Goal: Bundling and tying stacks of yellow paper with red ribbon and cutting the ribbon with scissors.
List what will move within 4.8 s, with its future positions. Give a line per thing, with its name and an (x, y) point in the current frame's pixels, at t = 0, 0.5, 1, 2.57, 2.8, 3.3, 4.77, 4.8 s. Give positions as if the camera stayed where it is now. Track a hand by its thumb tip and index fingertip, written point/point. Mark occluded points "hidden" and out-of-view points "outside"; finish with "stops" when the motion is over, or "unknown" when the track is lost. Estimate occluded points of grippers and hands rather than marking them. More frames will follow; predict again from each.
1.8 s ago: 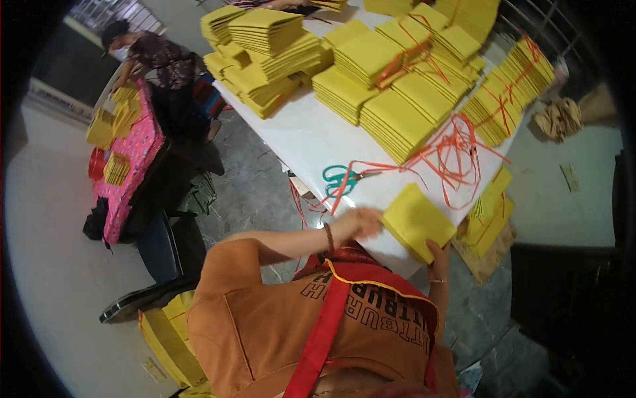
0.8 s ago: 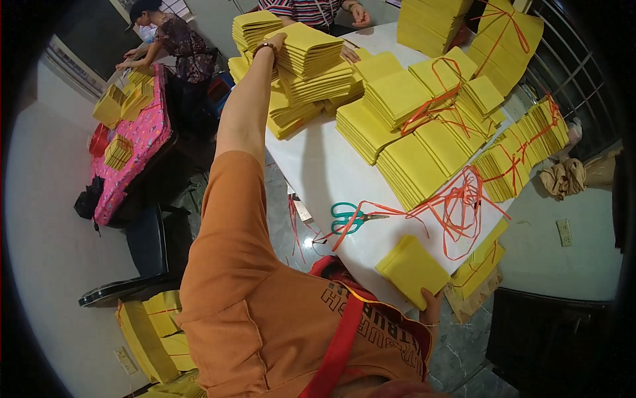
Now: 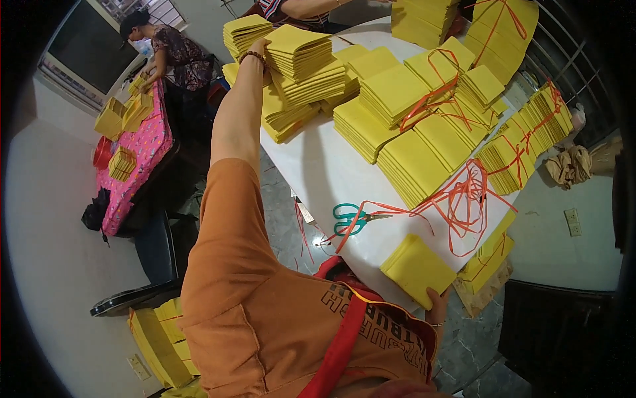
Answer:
thick stack of yellow paper: (298, 51) (301, 49) (302, 37) (464, 244) (488, 236) (476, 242) (472, 265) (471, 265)
left hand: (273, 36)/(272, 40) (271, 38)/(262, 46) (268, 19)/(264, 25) (440, 243)/(463, 220) (470, 252)/(485, 195) (465, 249)/(481, 215) (473, 271)/(485, 247) (473, 272)/(485, 247)
right hand: (430, 289)/(442, 274) (430, 290)/(442, 274) (431, 289)/(441, 273) (454, 266)/(477, 254) (474, 268)/(482, 255) (466, 267)/(491, 244) (475, 269)/(468, 247) (475, 269)/(468, 247)

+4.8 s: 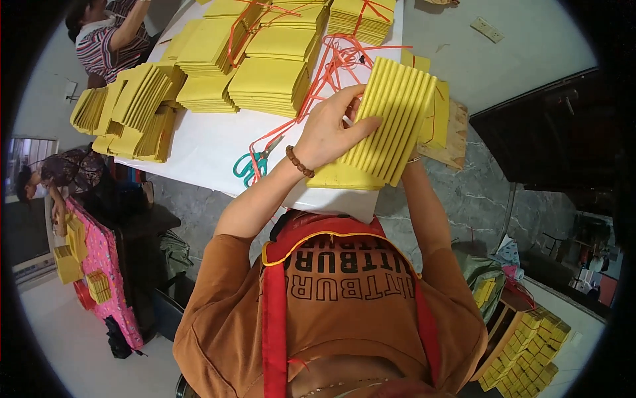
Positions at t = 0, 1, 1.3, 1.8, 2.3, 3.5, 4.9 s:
thick stack of yellow paper: (390, 119) (375, 121) (375, 111) (360, 116) (351, 150) (351, 155) (347, 156)
long red ribbon: (340, 62) (340, 62) (340, 62) (340, 62) (340, 62) (340, 62) (148, 21)
left hand: (373, 120)/(368, 89) (362, 126)/(342, 74) (358, 138)/(328, 83) (321, 106)/(302, 78) (326, 137)/(313, 119) (317, 139)/(301, 116) (43, 218)/(38, 204)
right hand: (397, 121)/(375, 107) (391, 120)/(361, 106) (392, 115)/(364, 98) (436, 129)/(414, 111) (391, 152)/(385, 144) (378, 130)/(378, 123) outside

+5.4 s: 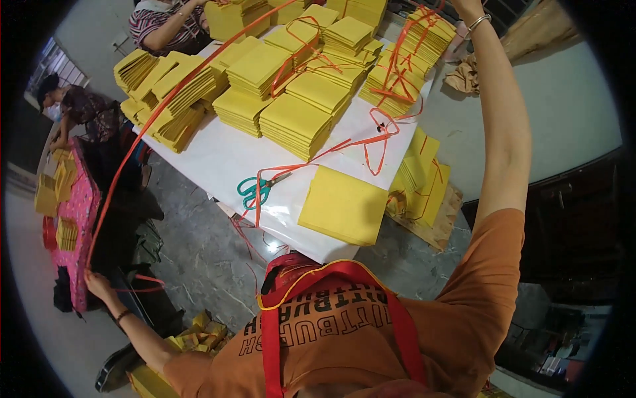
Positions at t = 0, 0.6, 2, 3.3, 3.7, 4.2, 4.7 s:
thick stack of yellow paper: (344, 205) (344, 205) (344, 205) (341, 206) (346, 212) (355, 218) (380, 248)
long red ribbon: (194, 72) (325, 124) (354, 167) (347, 201) (352, 204) (364, 218) (342, 270)
left hand: (87, 270)/(91, 265) (216, 321)/(204, 313) (340, 225)/(347, 227) (327, 236)/(311, 229) (328, 235)/(310, 222) (321, 233)/(317, 208) (331, 256)/(335, 206)
right hand: outside outside (377, 127)/(369, 137) (347, 187)/(342, 189) (357, 191)/(351, 195) (365, 212)/(359, 217) (381, 220)/(373, 225)

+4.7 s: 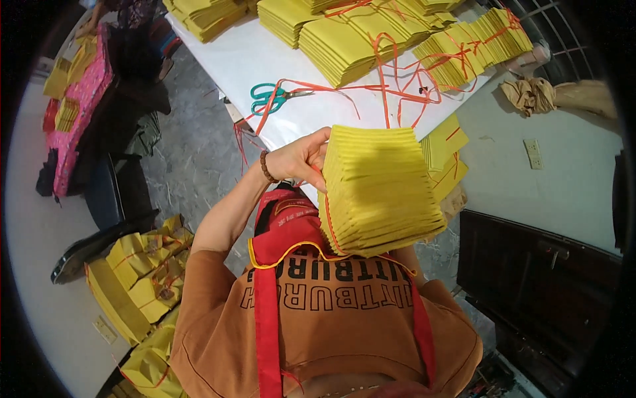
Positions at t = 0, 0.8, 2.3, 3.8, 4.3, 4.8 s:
thick stack of yellow paper: (380, 204) (386, 237) (389, 231) (355, 224) (344, 188) (328, 125)
small stack of yellow paper: (376, 154) (389, 183) (392, 180) (378, 139) (372, 141) (369, 142)
long red ribbon: (328, 214) (328, 214) (333, 210) (359, 240) (349, 202) (316, 123)
left hand: (324, 189)/(350, 137) (323, 182)/(362, 164) (352, 154)/(372, 151) (431, 247)/(434, 193) (361, 175)/(368, 136) (299, 115)/(298, 119)
right hand: (389, 178)/(379, 180) (388, 143)/(378, 151) (383, 151)/(367, 156) (371, 163)/(351, 165) (373, 163)/(353, 168) (400, 140)/(384, 133)

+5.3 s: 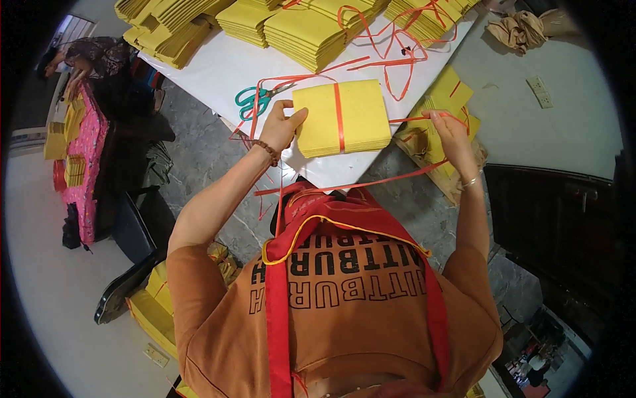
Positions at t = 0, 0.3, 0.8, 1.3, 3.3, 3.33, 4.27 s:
long red ribbon: (339, 117) (352, 116) (353, 125) (355, 105) (356, 113) (357, 113) (351, 106)
left hand: (307, 112)/(296, 109) (316, 107)/(300, 100) (368, 89)/(383, 69) (345, 92)/(343, 86) (355, 111)/(353, 116) (355, 111)/(353, 116) (337, 95)/(338, 92)
right hand: (438, 112)/(429, 114) (369, 106)/(356, 96) (338, 109)/(341, 108) (342, 102)/(341, 117) (373, 118)/(379, 114) (376, 118)/(382, 115) (399, 128)/(411, 134)

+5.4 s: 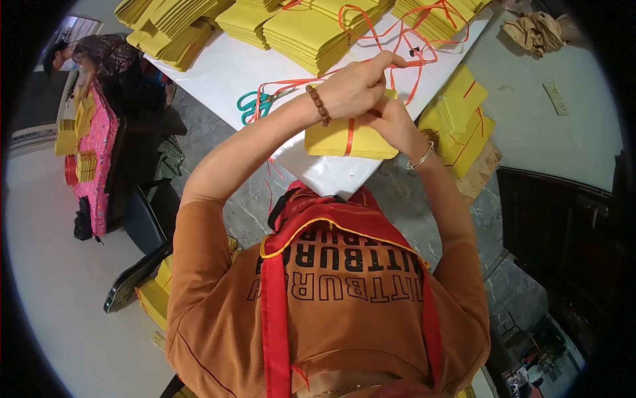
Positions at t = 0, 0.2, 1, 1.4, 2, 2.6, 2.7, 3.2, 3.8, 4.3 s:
long red ribbon: (352, 123) (354, 116) (358, 111) (362, 110) (361, 109) (355, 110) (356, 112) (357, 110) (357, 116) (359, 115)
left hand: (380, 88)/(401, 72) (368, 57)/(395, 36) (350, 104)/(360, 86) (362, 114)/(354, 108) (360, 115)/(355, 113) (361, 99)/(361, 108) (364, 101)/(362, 111) (351, 96)/(352, 88) (290, 70)/(294, 64) (249, 94)/(247, 79)
right hand: (356, 117)/(354, 107) (360, 116)/(358, 112) (362, 113)/(360, 116) (369, 96)/(363, 96) (368, 112)/(374, 93) (367, 110)/(372, 107) (366, 112)/(371, 110) (386, 118)/(390, 124) (404, 111)/(405, 110) (345, 86)/(354, 90)

